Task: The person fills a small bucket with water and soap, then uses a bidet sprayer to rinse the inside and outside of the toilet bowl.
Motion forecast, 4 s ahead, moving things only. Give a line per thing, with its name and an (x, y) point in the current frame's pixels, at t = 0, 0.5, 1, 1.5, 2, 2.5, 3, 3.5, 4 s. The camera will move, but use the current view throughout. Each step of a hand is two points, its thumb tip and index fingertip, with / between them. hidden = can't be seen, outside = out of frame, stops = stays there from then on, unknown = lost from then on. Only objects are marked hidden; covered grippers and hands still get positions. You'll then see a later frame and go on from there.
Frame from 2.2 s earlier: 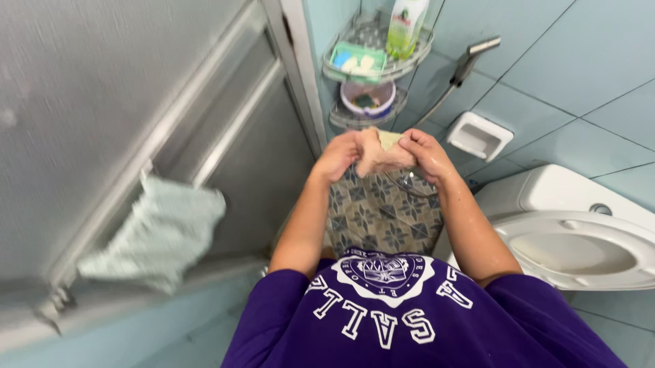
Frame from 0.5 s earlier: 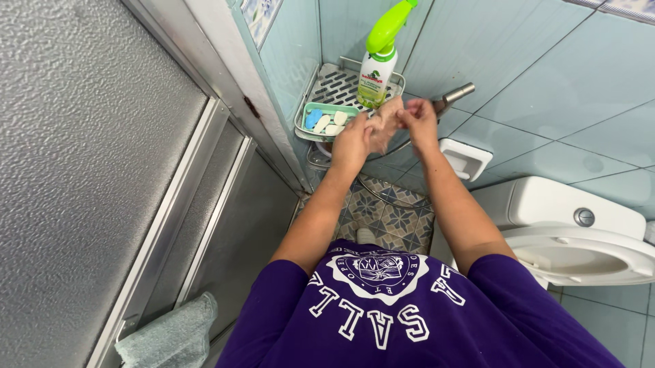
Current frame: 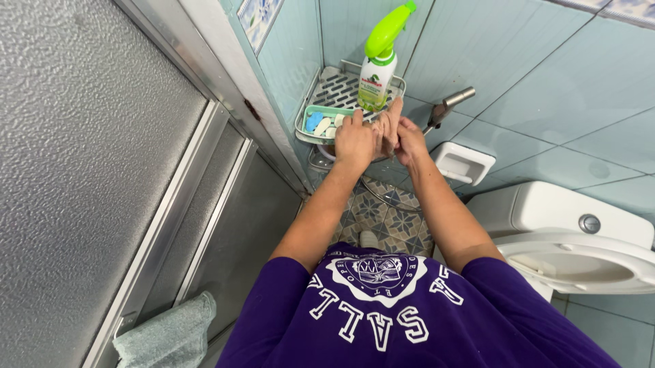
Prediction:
green soap dish with soap pieces: (325, 123) (325, 123) (325, 123) (325, 123) (325, 123) (327, 121) (325, 108) (315, 166) (304, 182)
white spray bottle with green trigger: (378, 70) (378, 70) (378, 70) (378, 70) (378, 70) (378, 70) (378, 70) (377, 68) (333, 76)
left hand: (378, 134)/(367, 131) (378, 131)/(372, 121) (377, 129)/(374, 120) (375, 134)/(373, 123) (371, 133)/(363, 126) (338, 174)/(336, 164) (323, 146)/(322, 135) (311, 179)/(315, 172) (302, 196)/(303, 186)
right hand: (392, 121)/(388, 118) (384, 127)/(383, 118) (392, 129)/(389, 133) (389, 128)/(397, 123) (399, 103)/(394, 96) (356, 117)/(357, 111) (358, 100)/(355, 90) (368, 94)/(390, 60) (341, 120)/(349, 110)

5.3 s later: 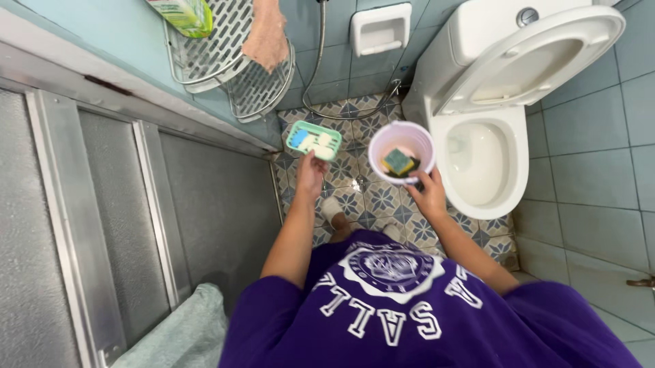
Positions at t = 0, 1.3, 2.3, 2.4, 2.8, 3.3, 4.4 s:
small lilac bucket with blue handle: (401, 152) (555, 246) (586, 265) (586, 266) (580, 263) (588, 262) (592, 264)
green and yellow sponge: (399, 162) (540, 246) (576, 262) (578, 259) (564, 256) (583, 259) (586, 260)
left hand: (312, 150)/(316, 147) (523, 238)/(524, 220) (559, 255)/(562, 245) (557, 253)/(564, 241) (551, 252)/(557, 241) (558, 252)/(561, 241) (562, 254)/(567, 240)
right hand: (407, 187)/(413, 176) (587, 281)/(613, 283) (630, 282)/(637, 283) (605, 274)/(600, 274) (558, 252)/(571, 253) (576, 251)/(589, 254) (600, 256)/(591, 256)

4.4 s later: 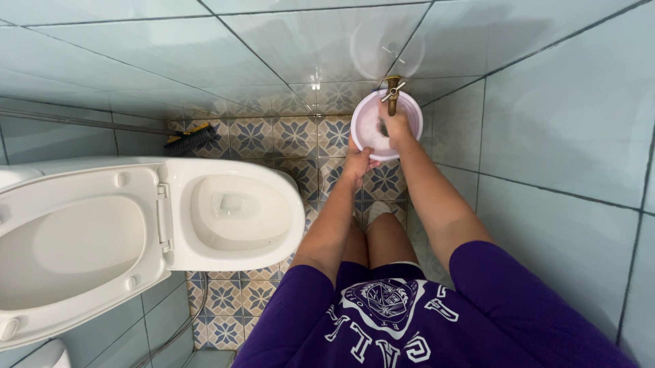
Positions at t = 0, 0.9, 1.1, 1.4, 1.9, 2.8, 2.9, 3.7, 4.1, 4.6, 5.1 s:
small lilac bucket with blue handle: (387, 125) (380, 132) (349, 149) (279, 217) (237, 287) (381, 132) (388, 127) (408, 123) (407, 126) (391, 126) (394, 124)
green and yellow sponge: (382, 127) (376, 135) (361, 175) (298, 216) (245, 250) (386, 130) (381, 126) (375, 126) (384, 119) (380, 127) (380, 127)
left hand: (371, 150)/(357, 130) (365, 157)/(350, 134) (339, 178)/(320, 160) (277, 232)/(270, 228) (217, 295)/(215, 290) (368, 147)/(365, 143) (372, 142)/(372, 136) (383, 128)/(374, 116) (375, 134)/(373, 116) (366, 140)/(362, 119) (368, 138)/(365, 115)
right hand: (383, 100)/(382, 108) (378, 111)/(376, 122) (358, 184)/(351, 169) (301, 231)/(295, 222) (226, 262)/(235, 257) (382, 122)/(393, 106) (379, 115)/(379, 104) (373, 111)/(386, 99) (379, 118)/(385, 101) (381, 97)/(379, 107) (376, 109)/(373, 105)

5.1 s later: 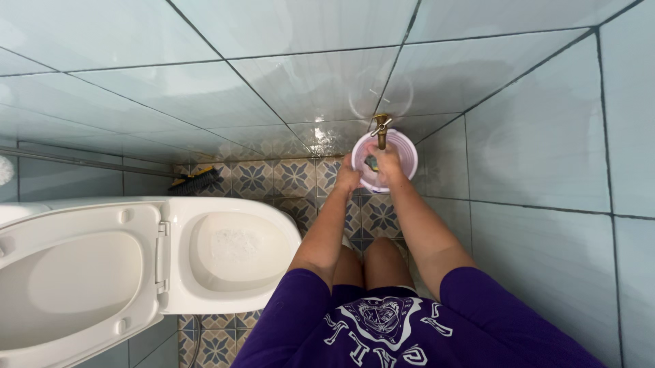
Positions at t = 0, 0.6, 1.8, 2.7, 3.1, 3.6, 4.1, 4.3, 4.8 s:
small lilac bucket with blue handle: (385, 159) (386, 159) (395, 162) (313, 198) (256, 252) (246, 303) (244, 262) (275, 242) (339, 213)
green and yellow sponge: (372, 163) (368, 162) (377, 169) (355, 148) (304, 207) (251, 269) (264, 257) (301, 262) (410, 226)
left hand: (361, 173)/(357, 153) (361, 173)/(359, 153) (369, 173)/(367, 152) (295, 227)/(282, 205) (252, 278)/(255, 276) (262, 362)/(258, 361) (228, 314)/(244, 309) (265, 263)/(274, 270) (316, 237)/(315, 235)
right hand: (366, 146)/(364, 142) (362, 154)/(370, 141) (383, 146)/(378, 154) (345, 151)/(356, 137) (280, 253)/(267, 245) (222, 281)/(233, 262) (257, 273)/(261, 256) (296, 269)/(293, 258) (405, 204)/(412, 198)

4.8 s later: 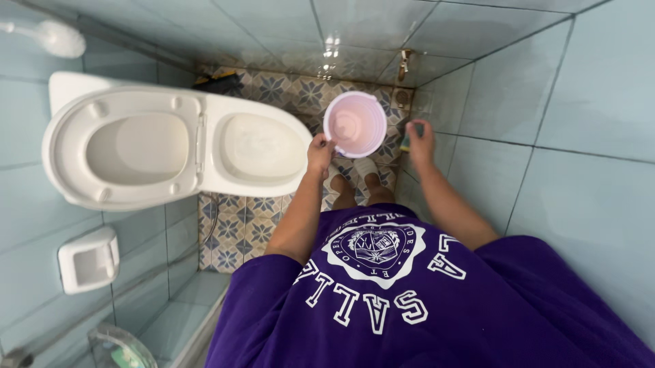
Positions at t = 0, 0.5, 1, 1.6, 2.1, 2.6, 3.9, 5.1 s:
small lilac bucket with blue handle: (355, 125) (308, 145) (219, 318) outside outside (193, 361) (131, 352) (122, 360)
green and yellow sponge: (406, 142) (366, 147) (260, 240) outside outside outside hidden hidden
left hand: (335, 141)/(334, 139) (320, 177)/(320, 172) (248, 320)/(243, 322) outside outside outside outside outside
right hand: (407, 124)/(413, 122) (356, 142)/(361, 123) (248, 243)/(248, 221) outside/(151, 365) outside/(108, 363) (190, 330)/(204, 321) (133, 347)/(133, 334) outside

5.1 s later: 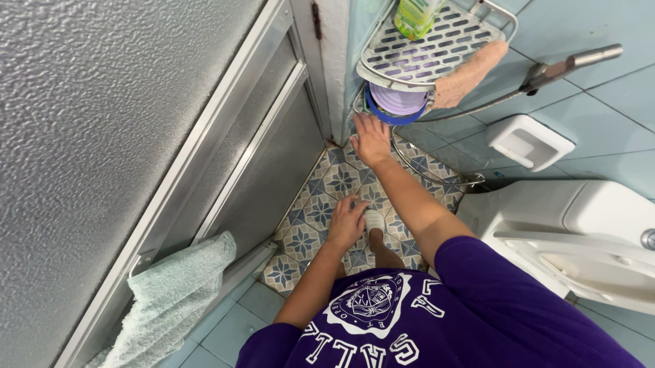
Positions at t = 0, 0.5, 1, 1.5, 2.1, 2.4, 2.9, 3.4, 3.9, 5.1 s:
peach cleaning cloth: (469, 76) (469, 76) (469, 76) (469, 76) (469, 76) (469, 76) (469, 76) (456, 91) (431, 95) (425, 96)
white spray bottle with green trigger: (418, 16) (418, 16) (418, 16) (418, 16) outside outside outside outside stops
left hand: (363, 218)/(367, 203) (356, 219)/(360, 204) (354, 222)/(358, 205) (371, 214)/(375, 199) (437, 21)/outside outside outside (450, 89)/(452, 73) (403, 92)/(396, 88) (404, 107)/(396, 111)
right hand: (351, 140)/(354, 115) (341, 128)/(353, 108) (383, 137)/(397, 118) (400, 157)/(416, 140) (441, 4)/outside (435, 33)/outside (454, 50)/(464, 15) (468, 81)/(467, 67) (475, 82)/(477, 71) (501, 96)/(513, 93)

